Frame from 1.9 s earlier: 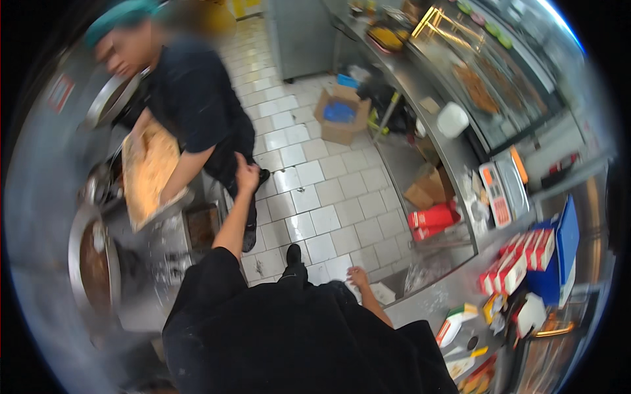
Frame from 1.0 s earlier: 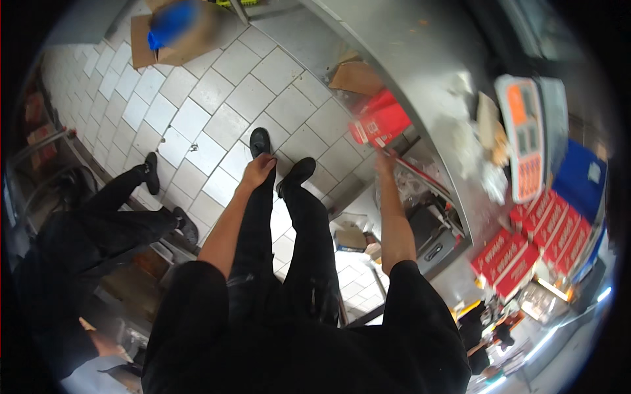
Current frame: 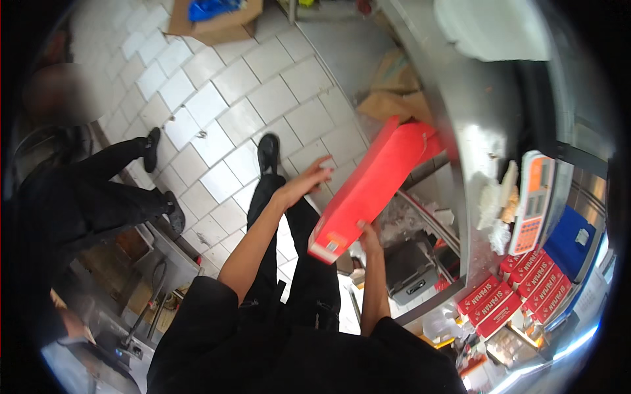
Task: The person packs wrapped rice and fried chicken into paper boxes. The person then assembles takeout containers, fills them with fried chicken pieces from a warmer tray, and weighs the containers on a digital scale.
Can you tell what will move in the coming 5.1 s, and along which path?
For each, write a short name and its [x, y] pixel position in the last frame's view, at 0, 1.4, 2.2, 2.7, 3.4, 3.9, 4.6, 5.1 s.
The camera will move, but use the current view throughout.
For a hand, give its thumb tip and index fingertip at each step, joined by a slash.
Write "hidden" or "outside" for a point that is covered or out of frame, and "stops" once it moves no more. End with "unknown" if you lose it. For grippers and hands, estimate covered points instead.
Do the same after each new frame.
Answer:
long stack of red paper boxes: [370, 189] outside [367, 288] [363, 157] [413, 196] stops
red and white takeout box: hidden hidden outside [302, 267] [327, 240] [340, 253] [367, 244] [367, 245]
red and white takeout box: hidden hidden hidden hidden hidden hidden [355, 271] [343, 261]
left hand: [330, 170]/[329, 160] outside/[140, 348] [338, 232]/[345, 191] [372, 127]/[370, 126] [324, 221]/[346, 235] [333, 234]/[343, 253] [360, 226]/[375, 243] [378, 287]/[384, 290]

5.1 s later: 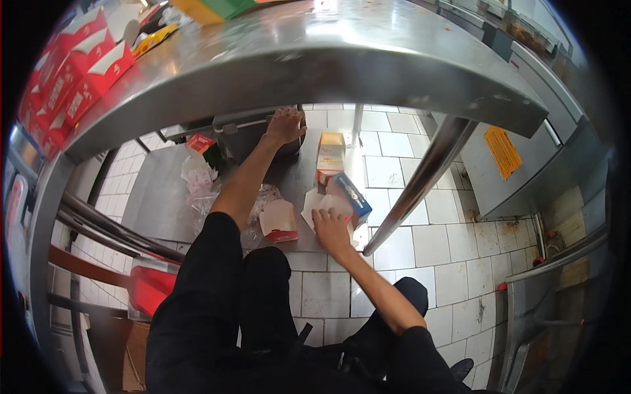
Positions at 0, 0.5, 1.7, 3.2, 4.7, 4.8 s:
red and white takeout box: [333, 209] [335, 211] [318, 211] hidden [338, 213] [334, 214]
gray cooler lid with handle: [251, 120] [257, 105] [233, 146] hidden [253, 131] hidden
left hand: [306, 129]/[302, 119] [301, 124]/[296, 106] [252, 101]/[244, 94] [222, 147]/[214, 139] [297, 235]/[299, 233] [290, 240]/[296, 234]
right hand: [318, 225]/[319, 214] [310, 241]/[308, 232] [315, 206]/[314, 201] [290, 138]/[298, 124] [317, 252]/[321, 226] [318, 256]/[319, 227]

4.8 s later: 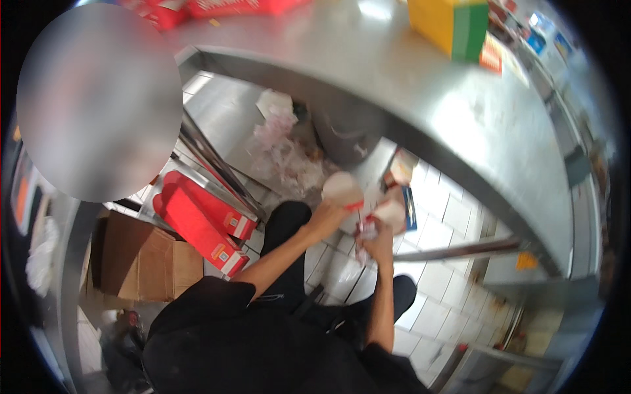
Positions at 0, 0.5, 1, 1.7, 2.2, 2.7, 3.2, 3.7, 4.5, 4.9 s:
red and white takeout box: [343, 191] [227, 256] hidden hidden hidden hidden hidden hidden hidden hidden
red and white takeout box: [387, 217] [350, 315] hidden hidden hidden hidden hidden hidden hidden hidden
pink and white rice wrapper: [367, 236] [380, 362] hidden hidden [43, 215] hidden hidden hidden hidden hidden
pink and white rice wrapper: hidden outside hidden hidden [177, 61] [182, 35] stops
left hand: [340, 218]/[348, 215] [269, 325]/[283, 317] unknown
right hand: [357, 243]/[369, 220] outside/[365, 321] unknown

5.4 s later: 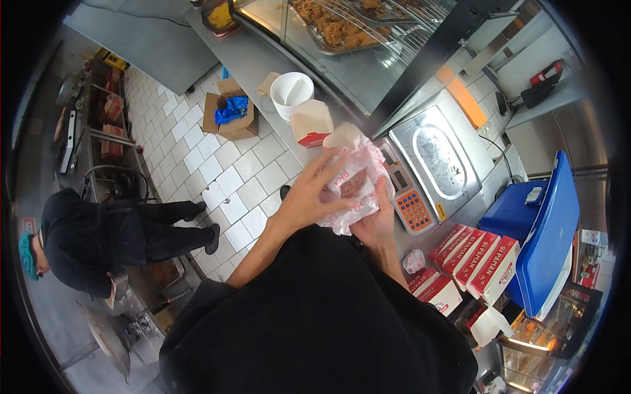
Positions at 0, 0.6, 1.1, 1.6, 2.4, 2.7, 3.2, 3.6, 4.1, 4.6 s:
red and white takeout box: [342, 137] [342, 137] [348, 146] [360, 159] [270, 167] [322, 176] [345, 172] stops
pink and white rice wrapper: [355, 182] [378, 194] [383, 177] [420, 180] [423, 201] [424, 201] [373, 170] [363, 167] [442, 192] [445, 192]
red-brown rice portion: [353, 183] [374, 190] [386, 174] [423, 180] [424, 193] [425, 191] [364, 167] [355, 169] [345, 173] [345, 173]
left hand: [347, 196]/[342, 151] [357, 191]/[367, 162] [343, 165]/[346, 149] [331, 188]/[333, 173] [228, 187]/[233, 183] [306, 210]/[316, 203] [337, 201]/[344, 195] [342, 196]/[344, 190] [331, 196]/[331, 188] [326, 208]/[325, 206]
right hand: [386, 176]/[358, 159] [390, 192]/[376, 176] [401, 182]/[395, 166] [436, 186]/[435, 178] [441, 201]/[435, 187] [443, 199]/[435, 184] [377, 177]/[382, 159] [382, 178]/[384, 156] [454, 200]/[461, 192] [407, 257]/[424, 249]

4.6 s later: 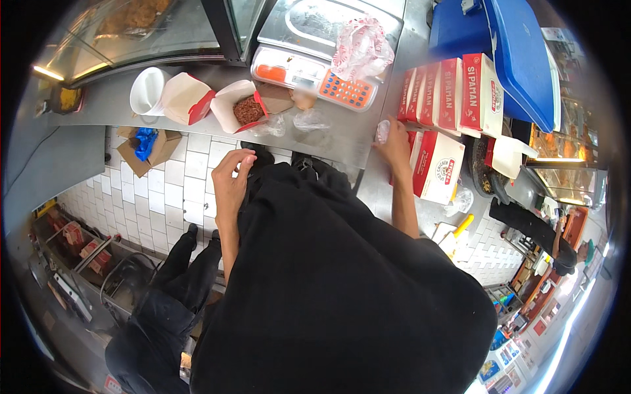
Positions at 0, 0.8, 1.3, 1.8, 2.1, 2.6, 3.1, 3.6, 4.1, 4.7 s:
pink and white rice wrapper: [385, 131] [238, 208] [205, 263] [189, 265] [181, 247] [180, 238] [182, 263] [195, 254] [192, 251] [218, 144]
red-brown rice portion: hidden hidden hidden hidden hidden hidden hidden hidden [197, 257] [214, 140]
left hand: [254, 156]/[253, 154] [207, 187]/[230, 178] [179, 260]/[195, 246] [181, 268]/[177, 259] [167, 264]/[165, 248] [170, 257]/[169, 240] [161, 271]/[161, 259] [190, 270]/[166, 270] [201, 271]/[180, 267] [176, 156]/[190, 142]
right hand: [379, 134]/[391, 116] [252, 203]/[233, 168] [220, 260]/[197, 239] [198, 264]/[178, 241] [180, 235]/[182, 219] [164, 223]/[168, 214] [168, 216]/[173, 217] [180, 233]/[176, 234] [185, 229]/[174, 235] [226, 114]/[211, 117]

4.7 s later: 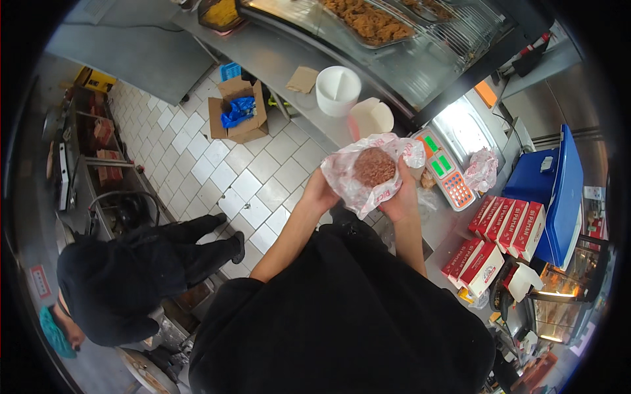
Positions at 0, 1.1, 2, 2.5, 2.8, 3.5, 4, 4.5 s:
pink and white rice wrapper: [371, 171] [444, 140] [459, 248] [460, 234] stops
red-brown rice portion: [374, 166] [359, 118] [375, 128] hidden hidden hidden [376, 132] [376, 132]
left hand: [329, 153]/[346, 153] [359, 149]/[353, 112] [367, 155]/[352, 125] [347, 172]/[346, 177] [360, 209]/[360, 206] [492, 265]/[498, 256] [449, 172]/[469, 185] [412, 151]/[410, 147]
right hand: [401, 157]/[382, 149] [459, 139]/[454, 134] [445, 262]/[429, 249] [476, 299]/[471, 287] [474, 305]/[471, 303] [497, 266]/[500, 268] [447, 225]/[451, 226] [403, 236]/[406, 230]

